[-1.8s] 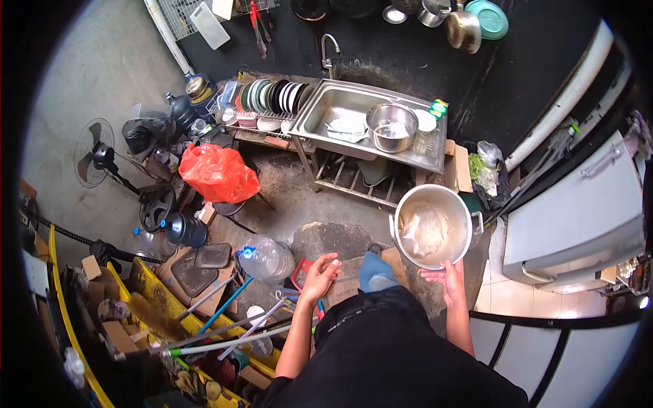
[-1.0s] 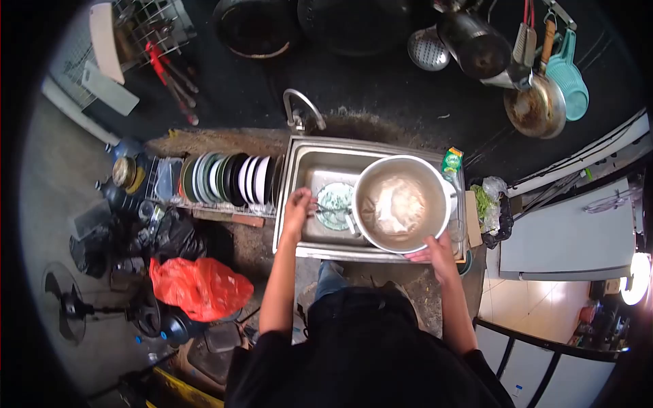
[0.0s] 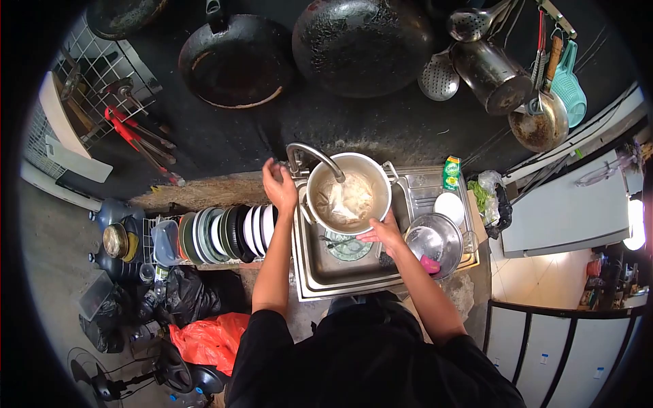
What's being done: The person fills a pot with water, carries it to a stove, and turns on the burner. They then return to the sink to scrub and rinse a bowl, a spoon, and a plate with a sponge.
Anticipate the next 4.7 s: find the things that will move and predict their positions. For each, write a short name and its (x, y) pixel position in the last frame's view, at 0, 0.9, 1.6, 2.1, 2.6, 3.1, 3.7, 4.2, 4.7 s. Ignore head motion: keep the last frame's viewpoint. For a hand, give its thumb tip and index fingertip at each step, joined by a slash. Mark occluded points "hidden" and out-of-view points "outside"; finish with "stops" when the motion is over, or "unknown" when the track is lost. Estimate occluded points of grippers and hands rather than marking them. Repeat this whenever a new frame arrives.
aluminum pot with two handles: (348, 194) (349, 204) (356, 212) (358, 215) (361, 213) (358, 218) stops
chrome gooseneck faucet: (301, 154) (326, 163) (328, 174) stops
left hand: (284, 167)/(274, 160) (333, 151)/(326, 156) (331, 155)/(321, 162) (337, 158)/(328, 164) (335, 162)/(330, 163) (337, 153)/(334, 158) (337, 153)/(329, 163) stops
right hand: (370, 219)/(381, 204) (370, 230)/(378, 218) (372, 239)/(381, 229) (372, 240)/(383, 231) (374, 241)/(388, 228) (371, 245)/(384, 234) stops

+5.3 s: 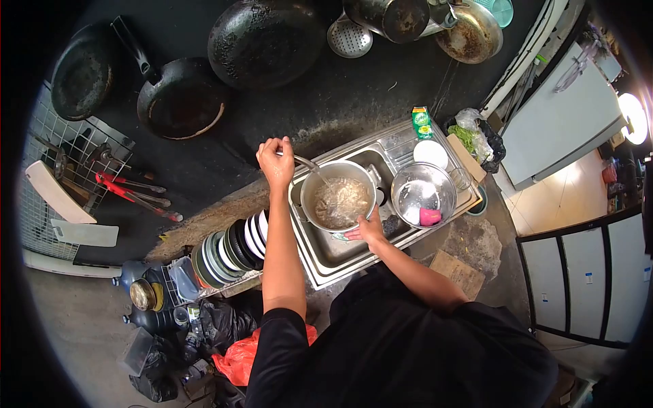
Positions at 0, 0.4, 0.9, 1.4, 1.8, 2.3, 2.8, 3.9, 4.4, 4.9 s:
aluminum pot with two handles: (339, 196) (338, 196) (337, 195) (339, 196) (343, 197) (344, 195) (343, 197) (322, 177) (327, 186) (330, 182)
chrome gooseneck faucet: (291, 157) (291, 158) (290, 159) (291, 157) (295, 155) (298, 153) (298, 153) (267, 153) (274, 156) (280, 156)
left hand: (287, 138)/(283, 149) (287, 141)/(284, 151) (287, 142)/(284, 152) (284, 140)/(283, 150) (288, 136)/(290, 143) (293, 137)/(293, 143) (297, 141)/(292, 146) (245, 165)/(247, 169) (286, 177)/(287, 175) (290, 176)/(290, 175)
right hand: (359, 216)/(370, 202) (359, 217)/(369, 203) (358, 218)/(369, 201) (360, 219)/(369, 202) (363, 219)/(372, 204) (364, 217)/(372, 202) (363, 218)/(372, 203) (344, 197)/(352, 182) (349, 202)/(357, 187) (352, 200)/(361, 185)

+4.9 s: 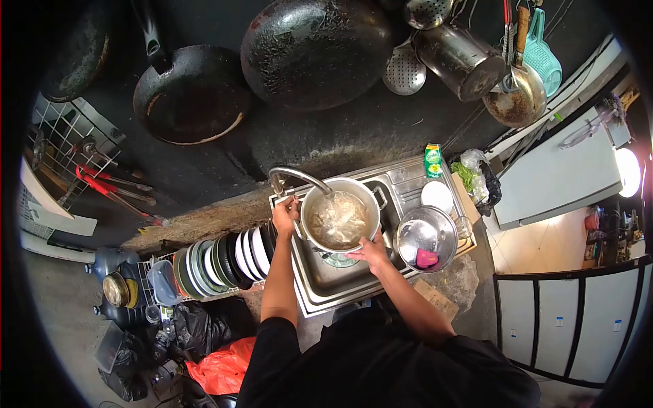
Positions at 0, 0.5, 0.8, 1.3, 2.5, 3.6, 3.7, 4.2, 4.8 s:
aluminum pot with two handles: (340, 215) (340, 223) (342, 227) (343, 229) (343, 231) stops
chrome gooseneck faucet: (287, 174) (287, 182) (284, 181) (279, 183) (278, 185) (276, 182) (275, 180) (278, 176) (280, 175)
left hand: (296, 200)/(295, 197) (298, 205)/(296, 207) (297, 206)/(295, 209) (294, 209)/(294, 212) (293, 210)/(294, 216) (294, 208)/(290, 211) (293, 208)/(290, 211) (293, 205)/(291, 207) (294, 200)/(295, 202)
right hand: (361, 239)/(370, 223) (361, 247)/(370, 230) (362, 252)/(373, 235) (363, 254)/(374, 236) (363, 255)/(375, 236) (356, 253)/(368, 236) (356, 253)/(369, 236) (356, 254)/(367, 236) (359, 248)/(368, 229)

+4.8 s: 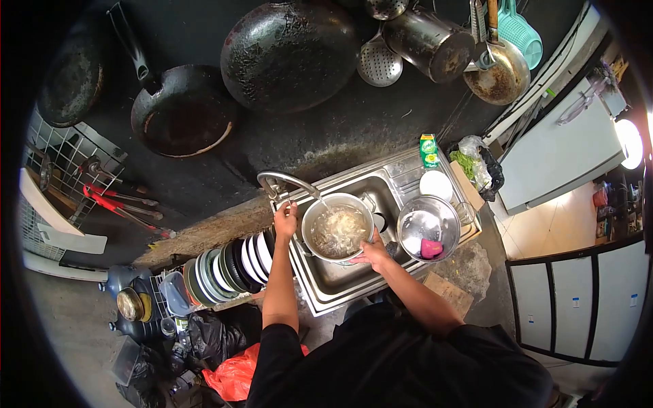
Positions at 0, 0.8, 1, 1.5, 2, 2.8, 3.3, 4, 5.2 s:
aluminum pot with two handles: (338, 227) (338, 225) (336, 225) (334, 224) (330, 220) (328, 216) (335, 224) (457, 279) (566, 360)
left hand: (293, 202)/(294, 204) (291, 206)/(295, 207) (291, 206)/(295, 208) (285, 195)/(291, 200) (280, 191)/(290, 196) (278, 188)/(287, 193) (302, 231)/(291, 231) (427, 303)/(423, 285) (575, 343)/(573, 345)
right hand: (360, 243)/(368, 224) (358, 240)/(366, 222) (357, 240)/(365, 221) (357, 240)/(363, 223) (352, 236)/(360, 219) (349, 230)/(356, 214) (359, 243)/(368, 223) (472, 305)/(480, 278) (557, 382)/(555, 377)

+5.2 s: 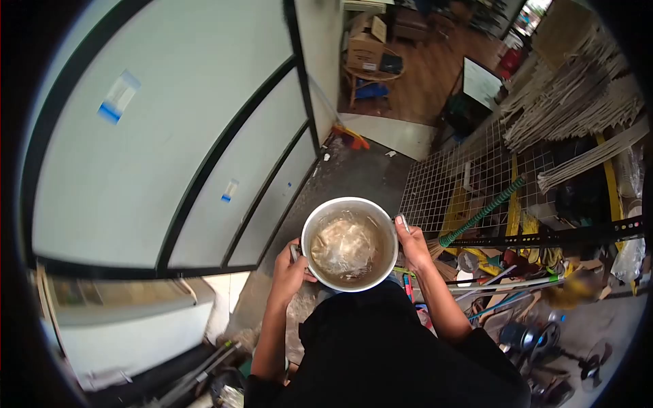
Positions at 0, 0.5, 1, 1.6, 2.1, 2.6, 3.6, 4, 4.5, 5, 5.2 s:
aluminum pot with two handles: (349, 244) (398, 122) (430, 70) (458, 33) (476, 31) (506, 46) (569, 94) (584, 113) (594, 128) stops
left hand: (306, 256)/(308, 239) (371, 98)/(372, 93) (414, 48)/(414, 46) (451, 17)/(449, 16) (472, 16)/(471, 15) (503, 29)/(504, 30) (568, 78)/(569, 81) (584, 98)/(584, 100) (595, 114)/(594, 117) (596, 119)/(595, 122) (593, 120)/(592, 120)
right hand: (398, 217)/(390, 236) (441, 115)/(429, 122) (460, 69)/(451, 71) (481, 36)/(478, 37) (492, 35)/(488, 34) (517, 50)/(514, 50) (577, 98)/(574, 96) (592, 119)/(590, 117) (601, 134)/(599, 133) (602, 139)/(601, 137) (603, 138)/(601, 139)

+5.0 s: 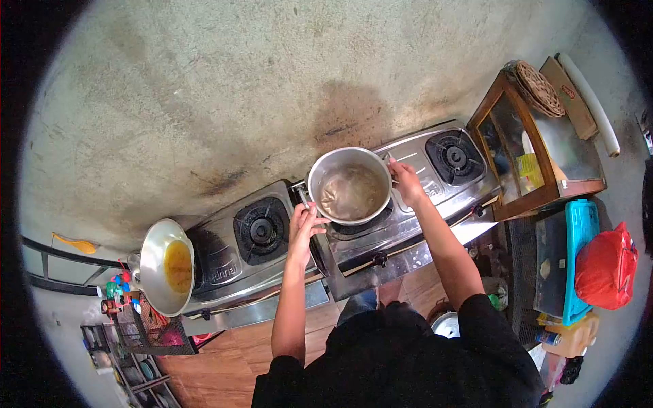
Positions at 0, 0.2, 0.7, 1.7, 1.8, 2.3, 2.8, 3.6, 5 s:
left hand: (312, 208)/(316, 205) (319, 226)/(316, 221) (386, 263)/(380, 266) (382, 259)/(374, 261) stops
right hand: (392, 159)/(388, 170) (400, 163)/(393, 168) (447, 290)/(445, 286) (452, 327)/(448, 325) (451, 328)/(448, 326) (445, 325)/(442, 322) (393, 284)/(389, 283) (398, 284)/(390, 285) (396, 292)/(390, 291)

